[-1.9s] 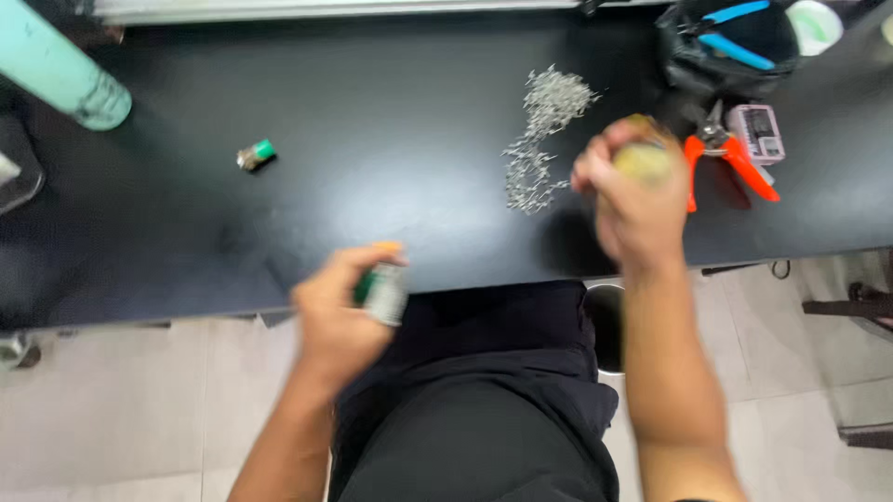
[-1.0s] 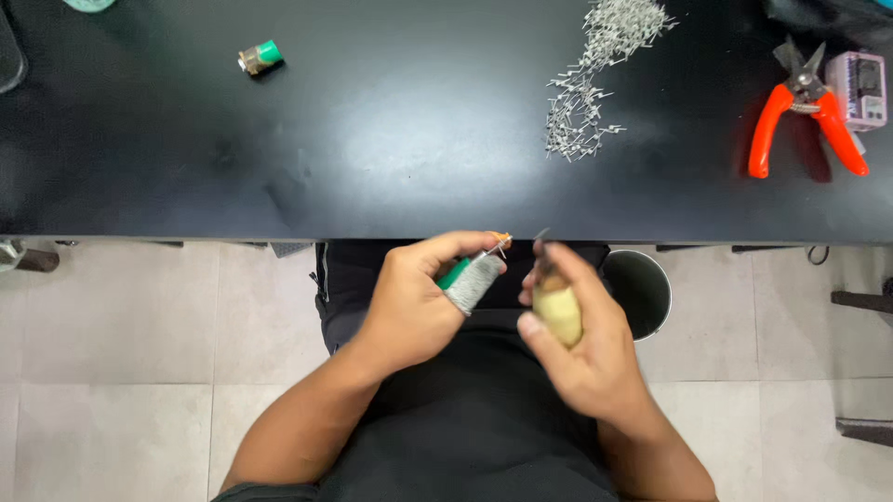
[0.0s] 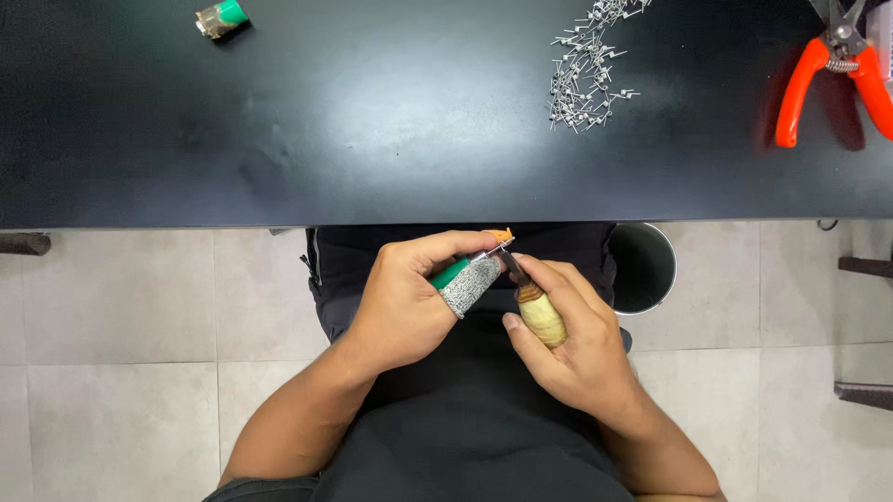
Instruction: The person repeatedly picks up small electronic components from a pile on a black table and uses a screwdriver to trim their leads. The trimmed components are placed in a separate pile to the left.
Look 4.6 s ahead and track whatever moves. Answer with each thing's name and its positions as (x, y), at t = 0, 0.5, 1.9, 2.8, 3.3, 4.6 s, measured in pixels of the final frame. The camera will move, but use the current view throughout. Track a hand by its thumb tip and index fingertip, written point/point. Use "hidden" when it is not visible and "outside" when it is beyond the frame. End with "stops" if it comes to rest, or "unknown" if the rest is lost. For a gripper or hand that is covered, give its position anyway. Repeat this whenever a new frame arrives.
blade tool with yellow taped handle: (532, 297) (526, 292) (525, 298) (523, 306) (532, 301) (538, 329)
left hand: (493, 274)/(503, 236) (459, 244)/(494, 226) (485, 266)/(496, 247) (482, 265)/(496, 245) (459, 261)/(478, 253) (430, 381)/(441, 350)
right hand: (512, 313)/(515, 257) (508, 306)/(513, 251) (509, 318)/(509, 261) (508, 324)/(510, 268) (515, 325)/(513, 264) (531, 340)/(513, 319)

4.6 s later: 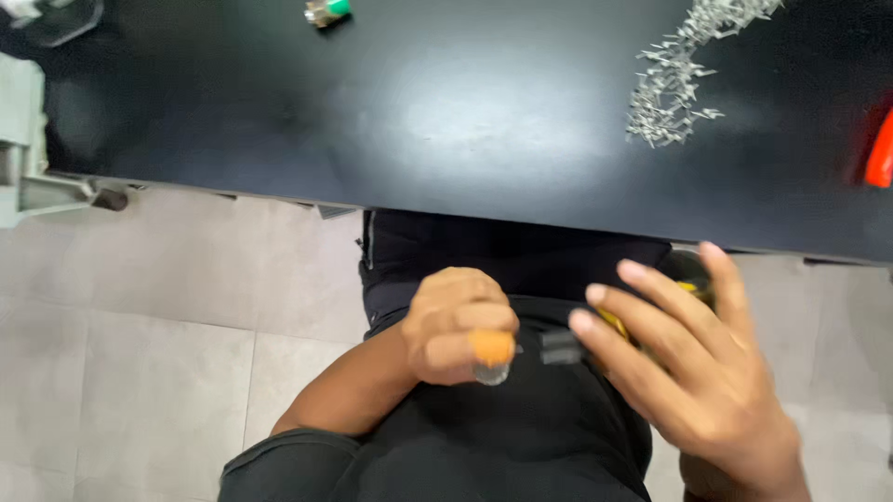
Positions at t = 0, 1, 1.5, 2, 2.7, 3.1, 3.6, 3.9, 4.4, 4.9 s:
blade tool with yellow taped handle: (603, 332) (804, 239) (767, 103) (832, 102) (683, 272) (618, 287) (589, 295) stops
green-handled holder tool: hidden hidden (270, 130) (351, 172) (565, 283) (516, 255) (511, 256) (512, 256) (501, 254) (503, 254)
small silver component with leads: hidden hidden hidden hidden (615, 278) (578, 234) (572, 230) stops
left hand: (496, 363)/(505, 337) (440, 270)/(379, 266) (286, 112)/(277, 69) (370, 162)/(346, 125) (574, 284)/(614, 270) (568, 261)/(583, 231) (557, 258)/(572, 226) (559, 262)/(571, 228) (545, 253)/(566, 233) (521, 233)/(555, 225)
right hand: (593, 342)/(579, 318) (721, 222)/(757, 196) (738, 118)/(751, 98) (718, 115)/(750, 112) (600, 278)/(640, 249) (594, 301)/(634, 223) (561, 307)/(574, 252) stops

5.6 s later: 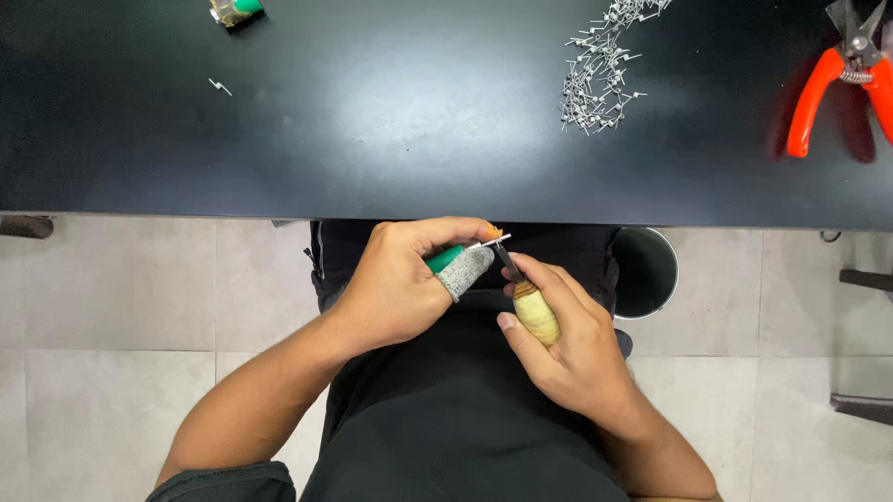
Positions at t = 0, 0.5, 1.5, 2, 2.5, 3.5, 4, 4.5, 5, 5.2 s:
blade tool with yellow taped handle: (527, 296) (517, 317) (668, 82) (685, 199) (600, 266) (531, 283) (529, 278) (528, 287) stops
green-handled holder tool: (446, 258) (439, 255) (166, 156) (454, 269) (487, 287) (453, 254) (448, 254) (444, 253) stops
small silver component with leads: (498, 240) (491, 242) (204, 107) stops
small silver component with leads: hidden hidden hidden hidden (537, 275) (502, 227) (501, 219) (496, 229) stops
left hand: (481, 257)/(498, 235) (478, 257)/(492, 236) (194, 163)/(187, 94) (490, 271)/(503, 242) (513, 292)/(538, 266) (494, 247)/(504, 217) (472, 224)/(500, 208) (480, 253)/(497, 230) (471, 246)/(493, 221) (479, 249)/(496, 227)
right hand: (505, 316)/(508, 258) (504, 339)/(498, 280) (649, 102)/(655, 77) (618, 229)/(657, 170) (523, 282)/(556, 251) (507, 298)/(516, 242) (506, 291)/(515, 236) (507, 298)/(514, 243) (506, 308)/(509, 255) (506, 308)/(512, 251)

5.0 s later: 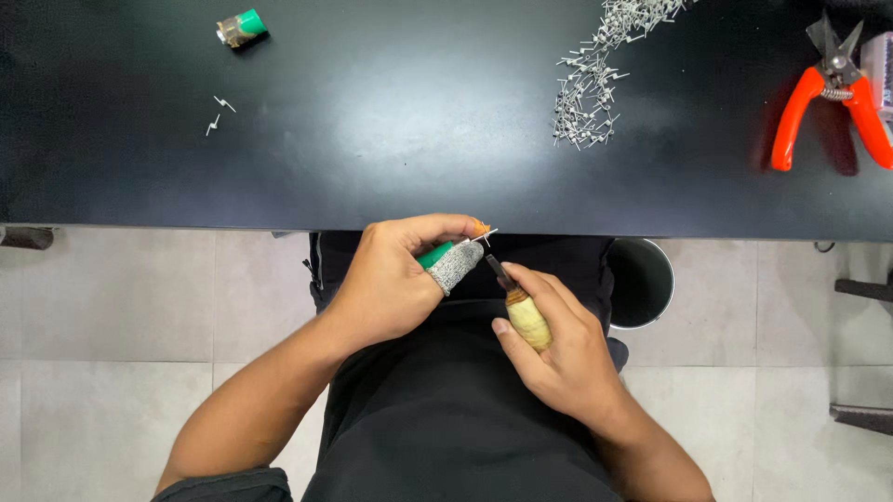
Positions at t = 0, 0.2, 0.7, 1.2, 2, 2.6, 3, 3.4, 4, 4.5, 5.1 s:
blade tool with yellow taped handle: (519, 303) (519, 298) (527, 300) (528, 295) (520, 299) (552, 335) (550, 338) (553, 339) (551, 341) (529, 350) (706, 212)
green-handled holder tool: (437, 255) (439, 259) (437, 262) (437, 270) (436, 283) hidden hidden hidden hidden hidden hidden
small silver component with leads: (487, 236) (489, 241) (483, 233) (491, 241) (483, 303) (475, 359) (476, 357) (475, 356) (476, 356) (473, 358) (369, 261)
left hand: (466, 257)/(487, 234) (473, 260)/(490, 239) (478, 262)/(485, 235) (462, 254)/(480, 248) (471, 255)/(472, 241) (453, 368)/(449, 361) (465, 351)/(458, 355) (455, 358)/(445, 357) (462, 344)/(454, 359) (454, 362)/(454, 361) (436, 312)/(417, 302)
right hand: (500, 318)/(503, 266) (501, 317)/(505, 262) (511, 318)/(513, 265) (508, 315)/(511, 260) (521, 304)/(512, 259) (555, 325)/(524, 327) (548, 343)/(523, 330) (556, 338)/(528, 324) (543, 340)/(527, 326) (546, 346)/(518, 330) (634, 208)/(679, 165)

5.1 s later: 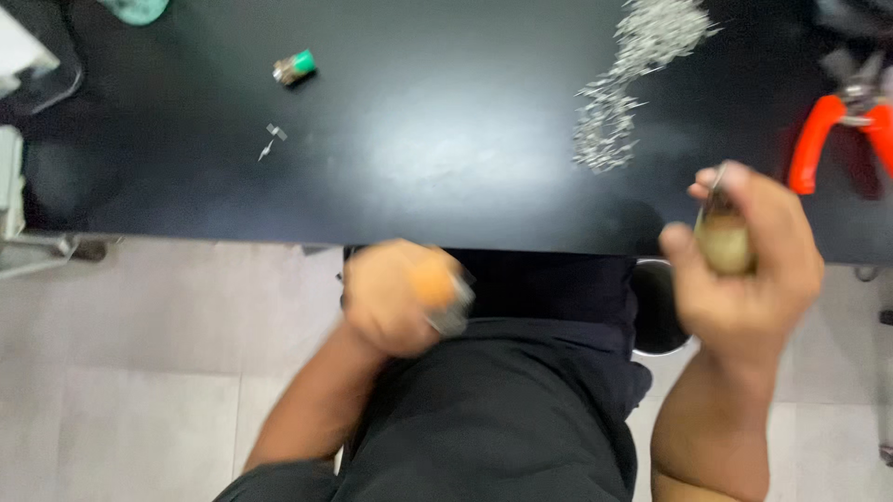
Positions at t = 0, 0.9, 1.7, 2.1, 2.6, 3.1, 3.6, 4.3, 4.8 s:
blade tool with yellow taped handle: (723, 231) (704, 111) (677, 149) (671, 154) (642, 138) (672, 131) (648, 269) (579, 296) (560, 299)
green-handled holder tool: hidden (422, 250) (472, 231) (471, 229) (469, 230) (479, 232) (531, 289) (486, 255) (484, 266)
small silver component with leads: (399, 263) (292, 155) stops
small silver component with leads: hidden hidden hidden hidden hidden hidden (574, 275) (533, 231) (533, 241)
left hand: (462, 321)/(443, 311) (451, 237)/(453, 209) (496, 223)/(500, 196) (489, 225)/(497, 195) (488, 223)/(493, 196) (502, 228)/(503, 201) (537, 288)/(567, 270) (533, 258)/(541, 231) (526, 266)/(538, 236)
right hand: (653, 227)/(696, 187) (648, 135)/(666, 114) (633, 169)/(646, 128) (628, 177)/(645, 138) (622, 163)/(633, 128) (622, 152)/(640, 118) (579, 279)/(610, 248) (548, 310)/(572, 240) (536, 312)/(546, 259)

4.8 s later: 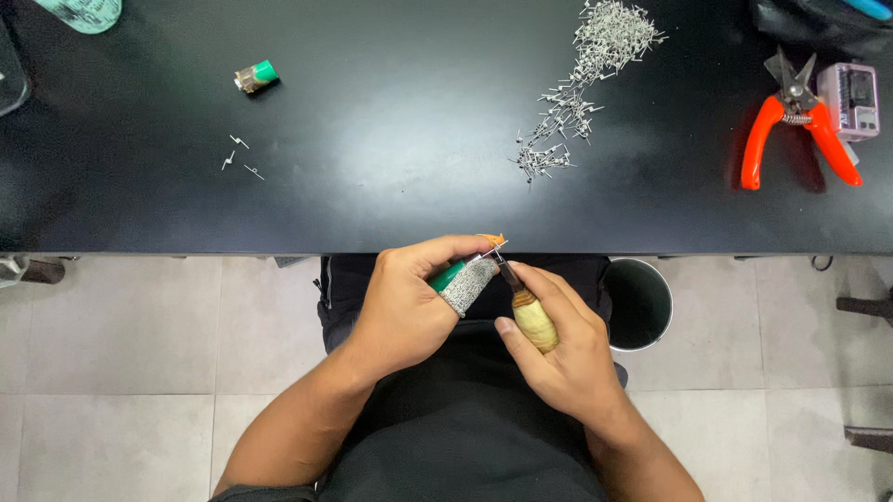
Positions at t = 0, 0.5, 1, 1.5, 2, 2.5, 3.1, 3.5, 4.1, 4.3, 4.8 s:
blade tool with yellow taped handle: (526, 304) (526, 302) (527, 310) (523, 302) (523, 313) (518, 316) (519, 316) (591, 327) (640, 180) (594, 153) (675, 144)
green-handled holder tool: (449, 275) (447, 275) (444, 276) (451, 271) (445, 263) (448, 265) (448, 271) (429, 260) (248, 200) (215, 205) (431, 273)
small silver component with leads: (495, 248) (502, 237) (496, 255) (495, 247) (492, 245) (494, 252) (494, 260) (475, 253) (295, 173) (256, 178) (251, 169)
left hand: (490, 273)/(500, 242) (437, 259)/(487, 236) (483, 266)/(495, 250) (464, 277)/(491, 246) (467, 270)/(493, 246) (484, 270)/(500, 255) (476, 279)/(495, 261) (471, 268)/(479, 252) (291, 195)/(304, 173) (235, 206)/(233, 140) (462, 268)/(478, 247)
right hand: (504, 318)/(511, 265) (507, 316)/(515, 263) (508, 320)/(515, 271) (505, 319)/(513, 268) (504, 329)/(509, 277) (503, 329)/(511, 279) (502, 332)/(510, 283) (554, 363)/(562, 294) (604, 193)/(632, 145) (581, 168)/(582, 141) (598, 154)/(624, 130)

